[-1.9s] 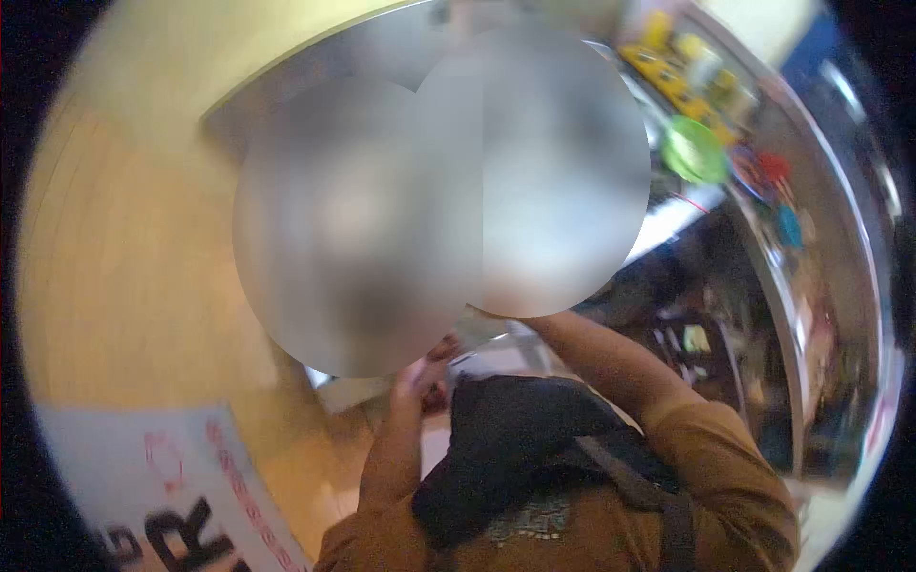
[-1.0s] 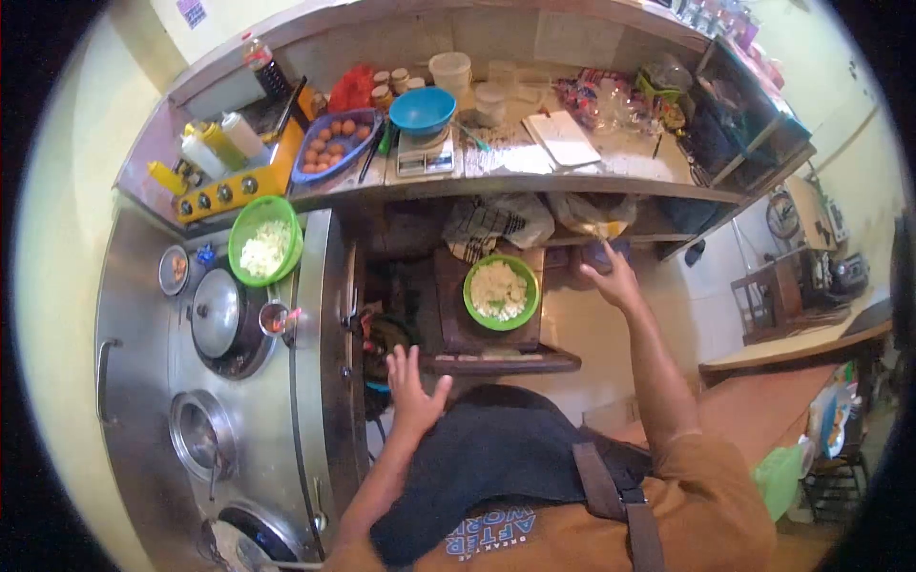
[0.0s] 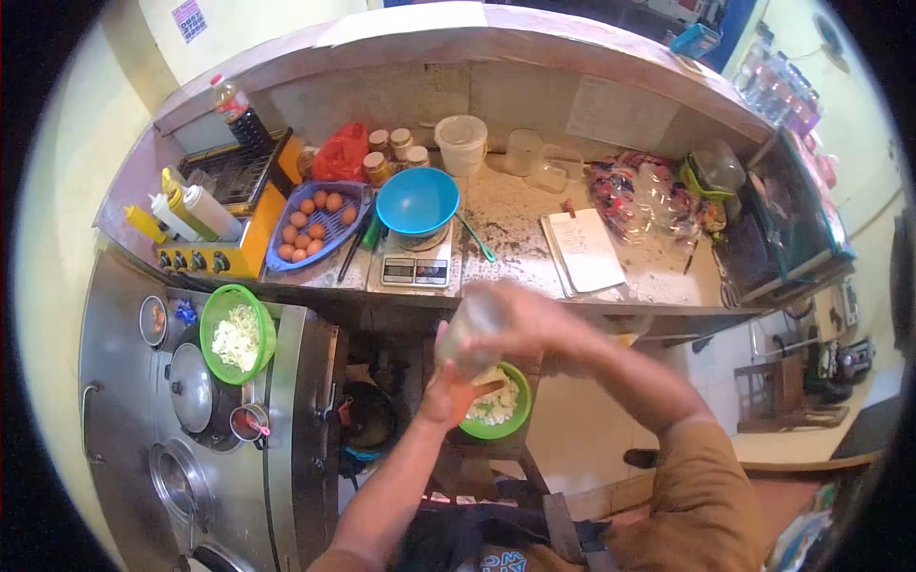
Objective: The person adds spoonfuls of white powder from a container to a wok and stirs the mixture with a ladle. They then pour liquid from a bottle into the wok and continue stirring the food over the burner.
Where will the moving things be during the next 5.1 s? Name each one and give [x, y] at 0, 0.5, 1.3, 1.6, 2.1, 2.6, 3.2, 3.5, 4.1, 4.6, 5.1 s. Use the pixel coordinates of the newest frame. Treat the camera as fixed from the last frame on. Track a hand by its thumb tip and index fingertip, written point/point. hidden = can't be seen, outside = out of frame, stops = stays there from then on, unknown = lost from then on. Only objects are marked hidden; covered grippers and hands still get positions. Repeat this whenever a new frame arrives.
clear plastic powder container: [467, 340] [486, 400] [444, 433] [397, 455] [376, 490] outside outside outside outside outside outside
translucent container lid: [482, 310] [497, 396] [523, 240] [529, 239] [535, 239] hidden hidden hidden hidden hidden hidden
small teal spoon: [479, 242] [479, 242] [479, 242] [479, 242] hidden hidden hidden hidden hidden outside outside
left hand: [447, 363]/[453, 328] [463, 372]/[502, 352] [429, 389]/[468, 399] [381, 423]/[423, 421] [349, 468]/[393, 456] [307, 565]/[329, 556] outside outside outside outside outside
right hand: [474, 350]/[473, 290] [510, 426]/[471, 407] [512, 269]/[534, 234] [483, 241]/[494, 217] [503, 239]/[505, 231] unknown

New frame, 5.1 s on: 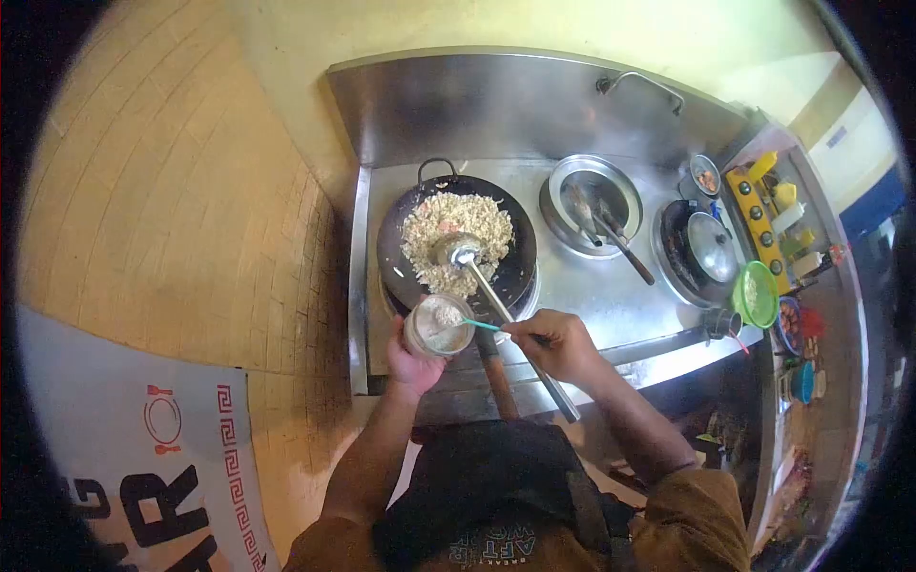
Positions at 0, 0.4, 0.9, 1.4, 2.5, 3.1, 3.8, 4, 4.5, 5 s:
clear plastic powder container: [439, 327] [372, 336] [419, 333] [435, 331] [420, 336] [444, 328] [381, 331] [387, 336] [431, 326] [433, 325]
small teal spoon: [475, 323] [478, 212] [432, 325] [469, 336] [440, 344] [481, 337] [504, 215] [480, 236] [460, 331] [473, 331]
left hand: [394, 317]/[433, 302] [339, 336]/[371, 312] [370, 327]/[404, 307] [391, 324]/[427, 307] [374, 330]/[403, 306] [401, 320]/[432, 299] [346, 331]/[377, 311] [347, 335]/[377, 316] [384, 316]/[412, 294] [386, 317]/[415, 294]
right hand: [520, 339]/[511, 329] [510, 226]/[500, 217] [485, 342]/[471, 332] [504, 343]/[493, 336] [479, 349]/[468, 342] [517, 346]/[504, 340] [530, 234]/[521, 226] [517, 257]/[503, 243] [499, 336]/[489, 329] [512, 342]/[500, 336]

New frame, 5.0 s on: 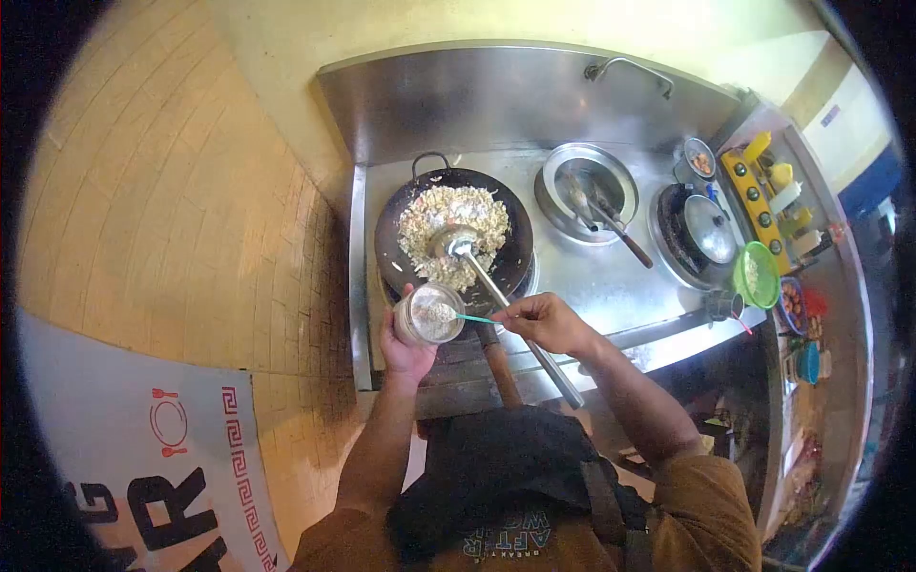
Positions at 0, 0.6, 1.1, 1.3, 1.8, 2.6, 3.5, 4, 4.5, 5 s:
clear plastic powder container: [431, 315] [425, 315] [422, 311] [422, 309] [377, 311] [547, 355] [778, 387] [787, 412] [811, 418] hidden
small teal spoon: [469, 317] [460, 326] [459, 319] [457, 320] [463, 276] [753, 311] [798, 400] [798, 400] [798, 400] hidden
left hand: [384, 309]/[413, 285] [381, 309]/[405, 287] [380, 305]/[406, 283] [378, 303]/[405, 283] [340, 316]/[368, 293] [542, 351]/[565, 322] [782, 373]/[781, 384] [794, 402]/[791, 414] [808, 408]/[798, 405] [710, 441]/[700, 431]
right hand: [509, 327]/[497, 321] [494, 332]/[483, 324] [491, 327]/[480, 322] [489, 327]/[478, 321] [490, 282]/[480, 279] [744, 355]/[748, 343] [815, 413]/[817, 403] [798, 415]/[804, 403] [813, 417]/[822, 415] [817, 382]/[826, 386]

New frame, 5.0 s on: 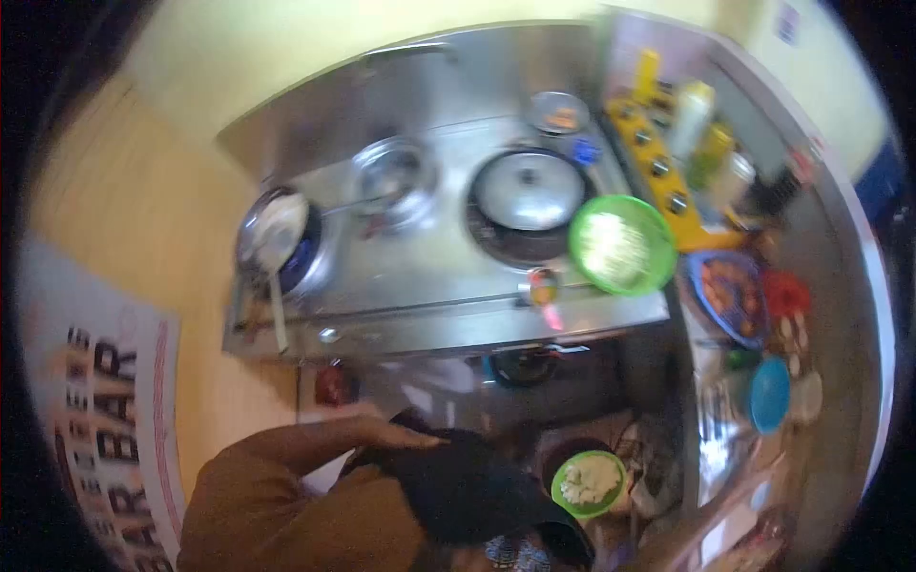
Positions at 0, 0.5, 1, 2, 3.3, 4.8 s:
long metal ladle: [276, 300] [280, 281] [269, 240] [272, 242] [261, 270] [266, 246]
left hand: [421, 465]/[440, 451] [245, 362]/[256, 358] [254, 315]/[261, 320] [253, 315]/[252, 316] stops
right hand: [760, 439]/[784, 448] [273, 326]/[280, 288] [265, 277]/[258, 252] [272, 274]/[269, 253] [256, 305]/[259, 285] [251, 275]/[260, 265]

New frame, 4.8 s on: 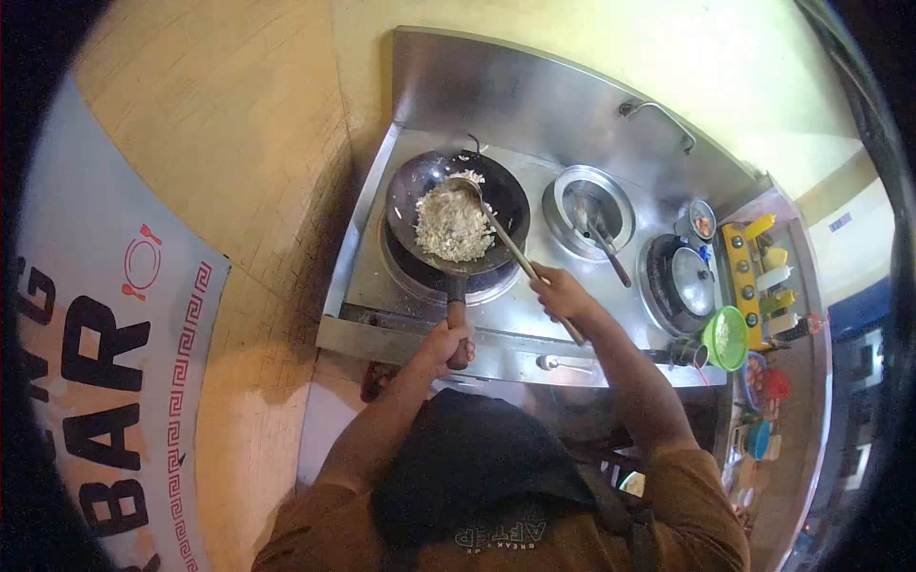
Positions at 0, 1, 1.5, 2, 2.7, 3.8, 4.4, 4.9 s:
long metal ladle: [501, 236] [507, 263] [528, 233] [480, 223] [514, 273] [529, 237] [495, 230] [488, 247]
left hand: [471, 329]/[466, 329] [492, 337]/[489, 342] [476, 330]/[472, 332] [469, 328]/[465, 328] [482, 328]/[479, 329] [479, 333]/[474, 331] [468, 329]/[462, 325] [467, 329]/[461, 326]
right hand: [528, 283]/[523, 269] [562, 320]/[545, 288] [570, 281]/[560, 257] [500, 261]/[500, 241] [577, 326]/[563, 298] [592, 285]/[575, 259] [523, 274]/[519, 262] [527, 298]/[525, 276]

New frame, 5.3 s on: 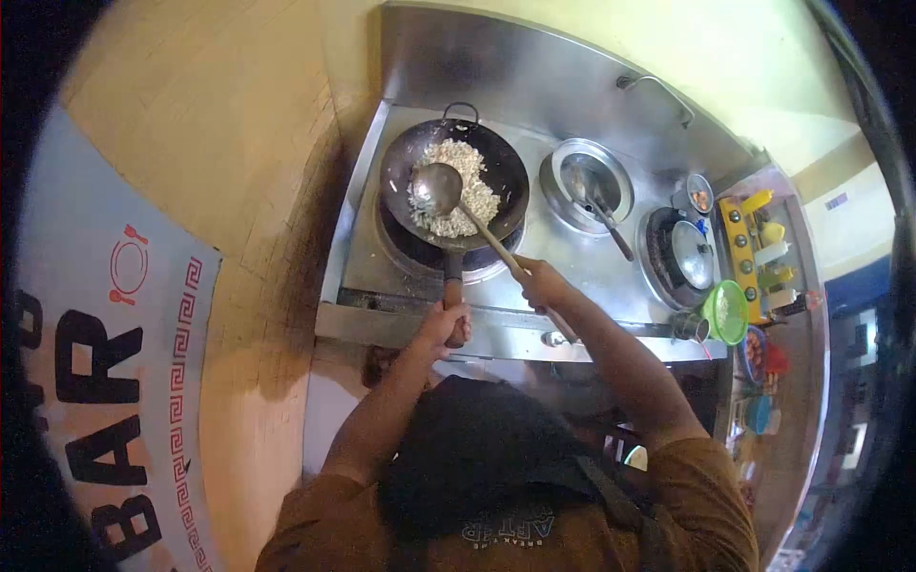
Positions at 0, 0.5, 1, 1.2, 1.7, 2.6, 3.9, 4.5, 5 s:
long metal ladle: [485, 233] [486, 224] [555, 217] [525, 208] [502, 206] [508, 218] [512, 178] [511, 205] [513, 242]
black wok with wooden handle: [454, 183] [457, 184] [460, 195] [456, 190] [455, 186] [464, 196] [455, 183] [460, 183] [482, 190]
left hand: [469, 307]/[464, 306] [469, 308]/[466, 309] [493, 308]/[489, 309] [483, 311]/[477, 310] [475, 310]/[469, 309] [497, 315]/[492, 320] [477, 313]/[471, 314] [479, 312]/[473, 309] [491, 309]/[487, 312]
right hand: [515, 274]/[512, 264] [537, 280]/[527, 251] [631, 247]/[601, 220] [577, 258]/[566, 233] [529, 247]/[525, 230] [556, 270]/[543, 244] [544, 245]/[540, 218] [552, 260]/[545, 227] [545, 294]/[535, 260]

